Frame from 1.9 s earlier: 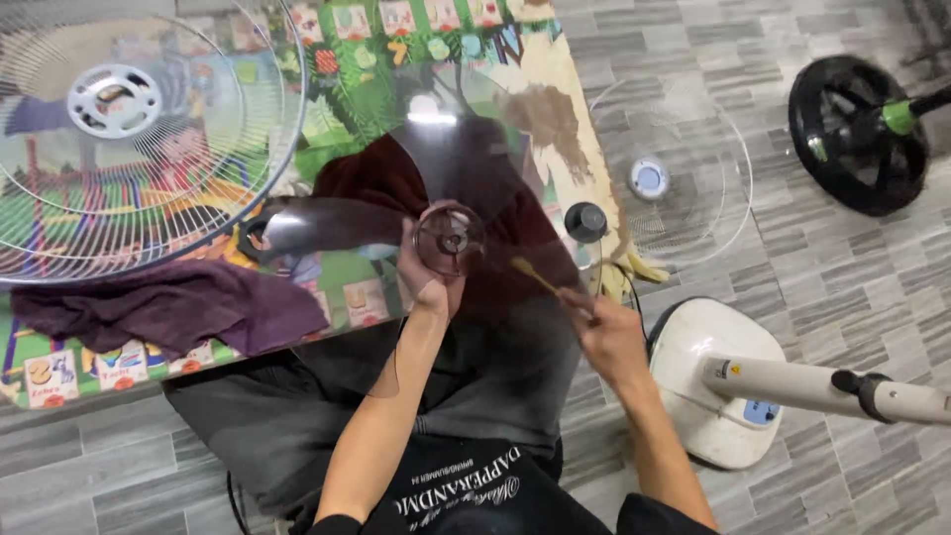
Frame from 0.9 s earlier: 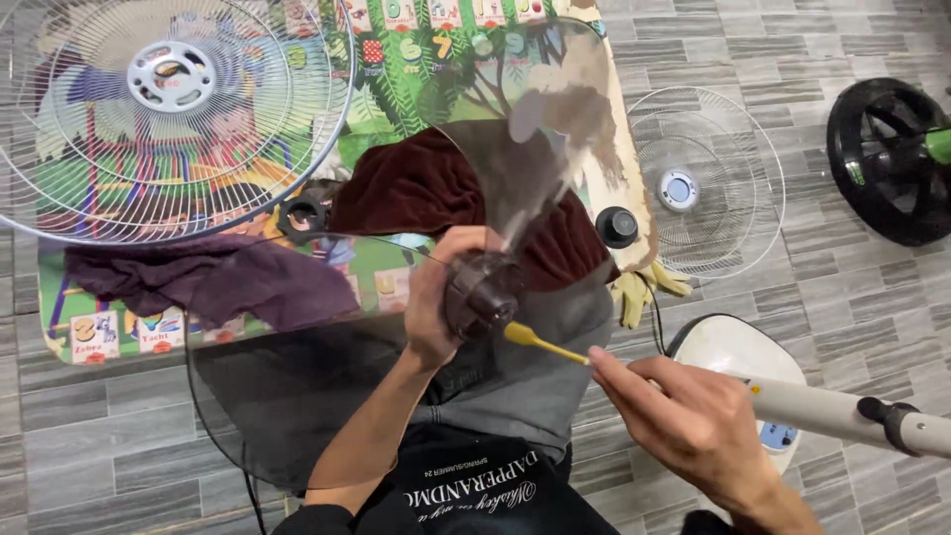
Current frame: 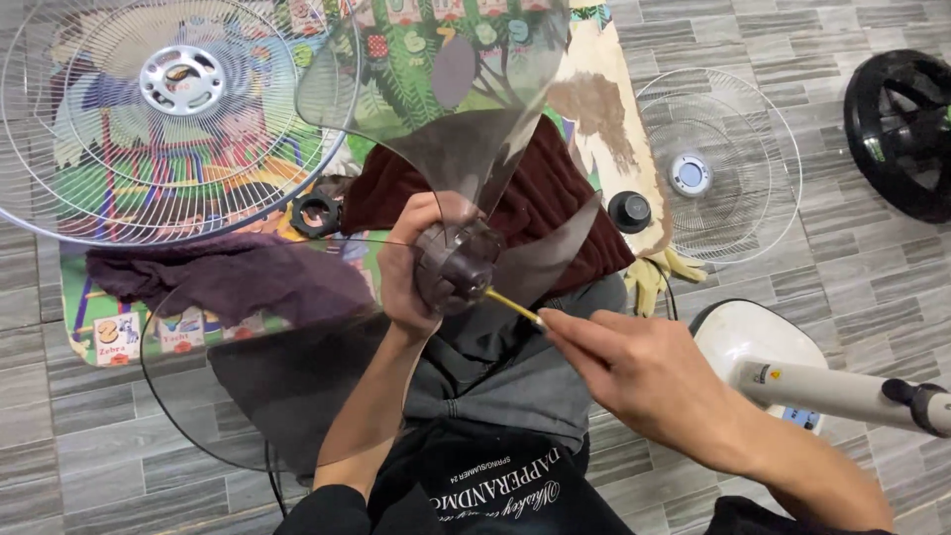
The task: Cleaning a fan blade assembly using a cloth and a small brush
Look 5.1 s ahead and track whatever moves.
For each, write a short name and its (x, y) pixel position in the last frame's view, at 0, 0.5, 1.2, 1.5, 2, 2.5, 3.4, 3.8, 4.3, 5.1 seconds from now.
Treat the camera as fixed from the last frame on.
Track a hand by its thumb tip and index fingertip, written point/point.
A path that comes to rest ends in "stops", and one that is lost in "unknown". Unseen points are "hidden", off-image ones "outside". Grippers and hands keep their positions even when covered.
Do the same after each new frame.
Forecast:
translucent gray fan blade assembly: (456, 265) (450, 262) (447, 262) (430, 249) (433, 252) (451, 238) (440, 233) (442, 237) (445, 236) (444, 214)
yellow toothbrush: (522, 309) (542, 296) (527, 305) (508, 301) (510, 291) (522, 267) (540, 266) (514, 274) (530, 283) (547, 277)
left hand: (435, 258)/(466, 216) (422, 258)/(452, 212) (389, 253)/(461, 215) (386, 255)/(448, 195) (368, 239)/(453, 199) (410, 213)/(455, 178) (394, 197)/(455, 180) (388, 195)/(456, 177) (390, 191)/(460, 179) (395, 164)/(453, 160)
right hand: (561, 343)/(545, 317) (589, 326)/(565, 299) (566, 323)/(554, 318) (548, 321)/(526, 314) (556, 305)/(534, 287) (577, 283)/(552, 253) (585, 288)/(570, 265) (558, 291)/(541, 261) (582, 305)/(556, 269) (602, 285)/(587, 273)

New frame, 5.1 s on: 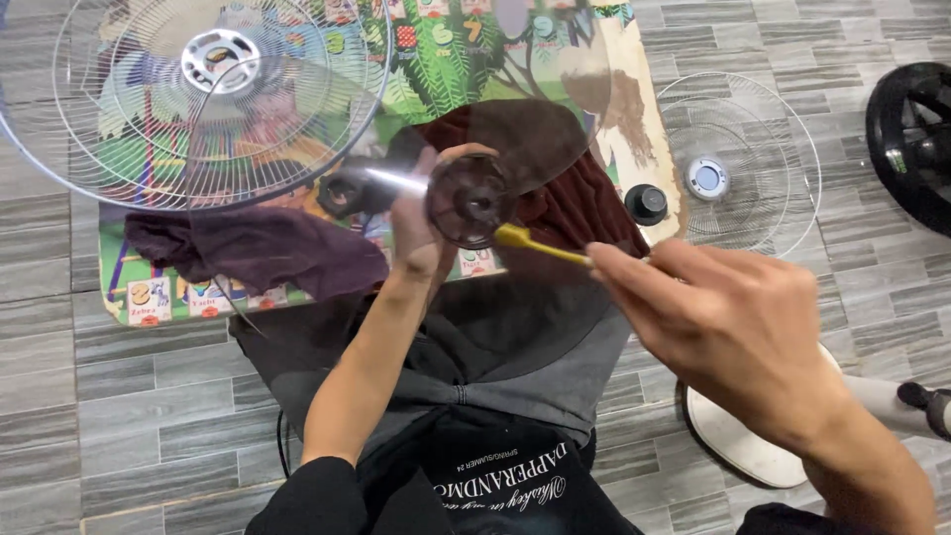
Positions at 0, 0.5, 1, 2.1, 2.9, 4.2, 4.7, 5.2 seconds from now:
translucent gray fan blade assembly: (470, 201) (480, 199) (500, 216) (475, 244) (477, 271) (489, 254) (499, 256) (518, 260)
yellow toothbrush: (566, 256) (560, 235) (545, 248) (567, 250) (560, 279) (594, 237) (581, 263) (573, 248)
left hand: (427, 152)/(481, 150) (442, 156)/(484, 151) (463, 154)/(510, 163) (439, 230)/(489, 193) (420, 256)/(491, 225) (459, 211)/(514, 207) (487, 216)/(526, 208) (486, 201)/(539, 203)
right hand: (619, 264)/(605, 252) (641, 211)/(589, 206) (616, 229)/(569, 217) (635, 254)/(603, 236) (617, 298)/(602, 269) (691, 217)/(665, 197) (656, 248)/(622, 240) (636, 244)/(610, 221)

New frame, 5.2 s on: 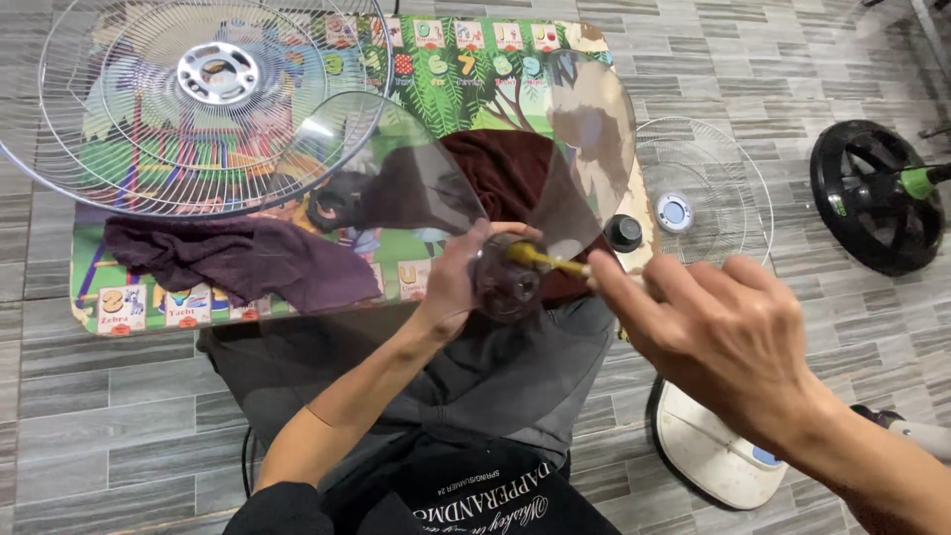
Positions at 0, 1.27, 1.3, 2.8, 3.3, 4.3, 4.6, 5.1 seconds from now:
translucent gray fan blade assembly: (507, 278) (486, 227) (492, 218) (555, 264) (554, 261) (550, 266) stops
yellow toothbrush: (566, 266) (559, 255) (556, 255) (625, 289) (646, 269) (625, 265) (630, 269) (612, 272)
left hand: (480, 220)/(529, 226) (453, 172)/(505, 172) (466, 170)/(514, 169) (535, 216)/(585, 219) (533, 228)/(574, 213) (533, 238)/(574, 218) (523, 236)/(566, 215) (526, 229)/(567, 210)
right hand: (623, 265)/(601, 242) (578, 275)/(573, 269) (577, 280)/(571, 276) (670, 303)/(668, 287) (707, 291)/(688, 268) (693, 273)/(653, 252) (679, 285)/(665, 258) (668, 285)/(647, 262)

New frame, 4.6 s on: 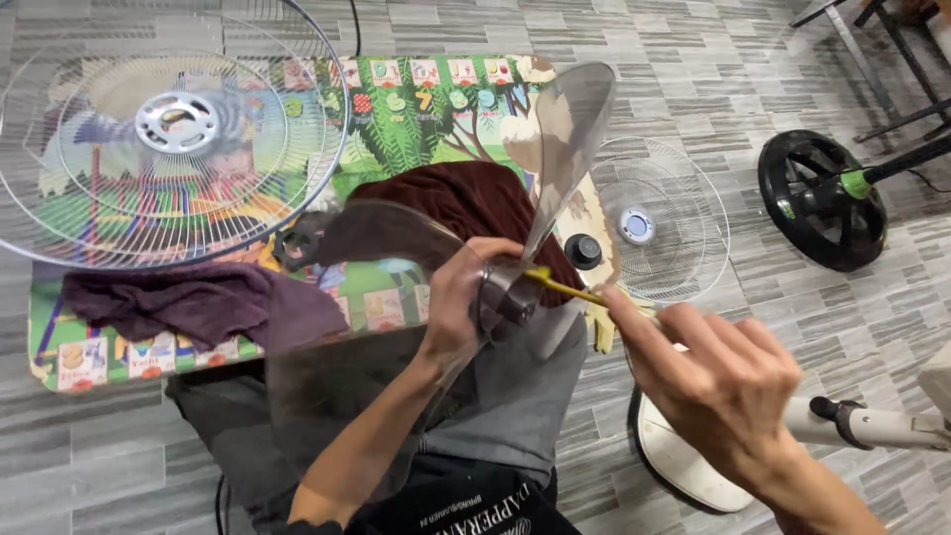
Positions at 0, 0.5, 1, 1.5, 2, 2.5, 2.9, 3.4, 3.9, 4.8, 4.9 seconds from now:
translucent gray fan blade assembly: (508, 297) (506, 293) (502, 295) (475, 316) (474, 308) (469, 295) (467, 295) (467, 298) (466, 291) (451, 298) (438, 291)
yellow toothbrush: (585, 296) (568, 300) (567, 295) (595, 322) (556, 314) (544, 295) (542, 290) (540, 292) (540, 285) (531, 284) (559, 282)
left hand: (483, 270)/(522, 248) (485, 264)/(523, 243) (487, 268)/(519, 246) (463, 297)/(495, 266) (437, 289)/(489, 263) (434, 276)/(478, 247) (450, 280)/(474, 244) (430, 280)/(474, 249) (421, 272)/(475, 247) (403, 264)/(460, 240) (384, 249)/(443, 234)
right hand: (632, 308)/(616, 284) (621, 310)/(598, 289) (615, 312)/(596, 284) (644, 341)/(632, 323) (614, 341)/(585, 304) (584, 314)/(571, 289) (584, 309)/(571, 283) (578, 307)/(564, 284) (582, 293)/(557, 290) (601, 279)/(557, 272) (619, 277)/(604, 270)

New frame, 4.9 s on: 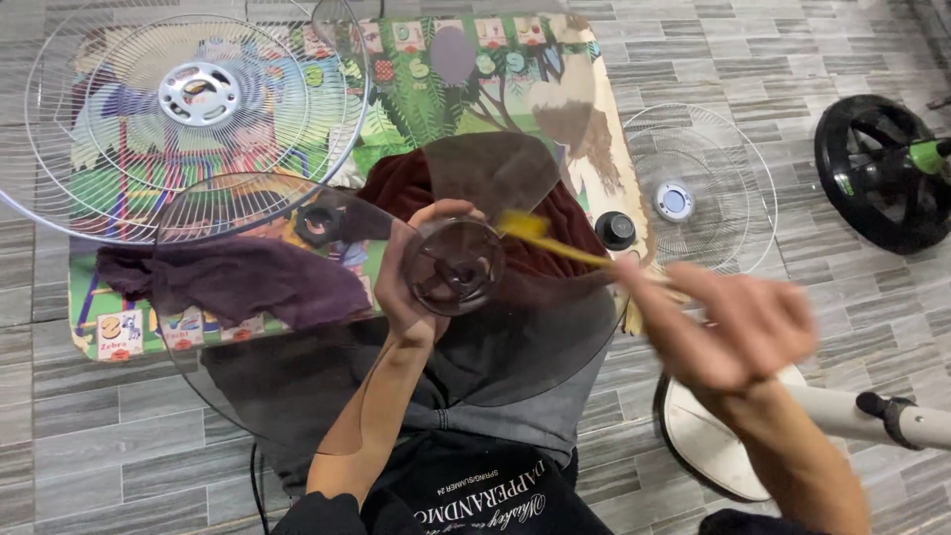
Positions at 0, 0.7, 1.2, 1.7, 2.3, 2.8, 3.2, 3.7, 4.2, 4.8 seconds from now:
translucent gray fan blade assembly: (455, 266) (481, 263) (504, 270) (506, 269) (505, 255) (488, 239) (475, 215) (519, 276) (493, 282) (494, 285)
yellow toothbrush: (582, 257) (561, 300) (579, 305) (610, 301) (558, 332) (551, 362) (643, 273) (577, 337) (522, 345) (525, 352)
left hand: (398, 223)/(460, 206) (463, 214)/(498, 222) (479, 230)/(520, 235) (480, 230)/(523, 232) (458, 222)/(505, 211) (437, 211)/(478, 190) (421, 201)/(459, 170) (475, 244)/(530, 232) (437, 280)/(500, 254) (424, 320)/(479, 274)
right hand: (649, 252)/(633, 245) (580, 313)/(575, 305) (592, 323)/(591, 312) (630, 322)/(623, 307) (583, 337)/(575, 331) (581, 363)/(573, 365) (658, 292)/(656, 312) (609, 341)/(608, 327) (556, 371)/(546, 342) (571, 364)/(558, 338)

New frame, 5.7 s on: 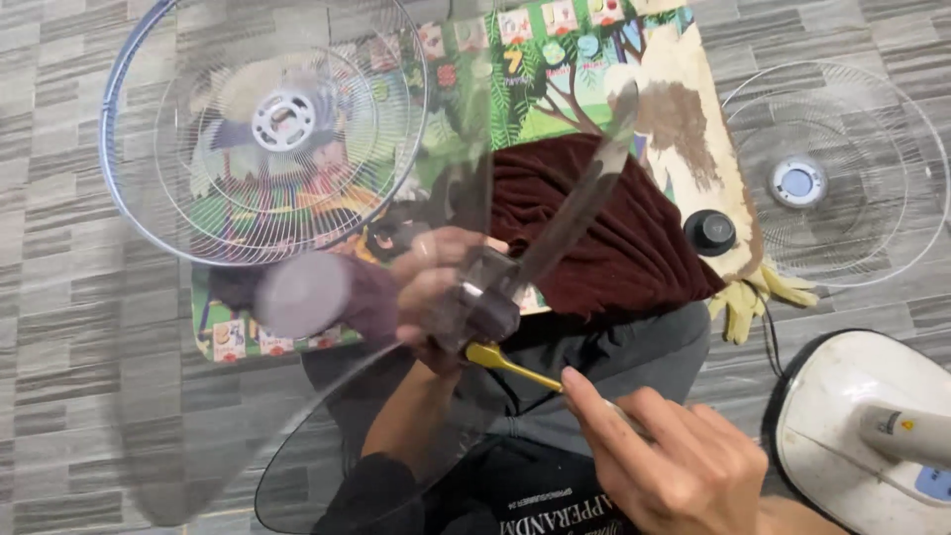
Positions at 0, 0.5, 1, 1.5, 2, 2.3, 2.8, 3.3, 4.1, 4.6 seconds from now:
translucent gray fan blade assembly: (478, 297) (477, 288) (479, 298) (448, 274) (501, 258) (529, 271) (540, 269) (527, 270) (501, 223) (527, 236)
yellow toothbrush: (538, 377) (536, 380) (504, 379) (541, 352) (547, 344) (568, 276) (584, 247) (572, 247) (600, 267) (660, 295)
left hand: (406, 341)/(460, 283) (393, 292)/(461, 252) (404, 328)/(461, 276) (374, 277)/(424, 231) (441, 209)/(513, 198) (516, 221)/(559, 225) (514, 214)/(552, 229) (495, 210)/(536, 229) (473, 200)/(501, 183) (488, 210)/(508, 208)
right hand: (600, 398)/(573, 368) (594, 402)/(574, 377) (541, 412)/(526, 383) (586, 393)/(574, 364) (622, 384)/(593, 346) (661, 269)/(617, 246) (691, 250)/(632, 215) (661, 231)/(605, 219) (634, 299)/(617, 283) (688, 321)/(668, 305)

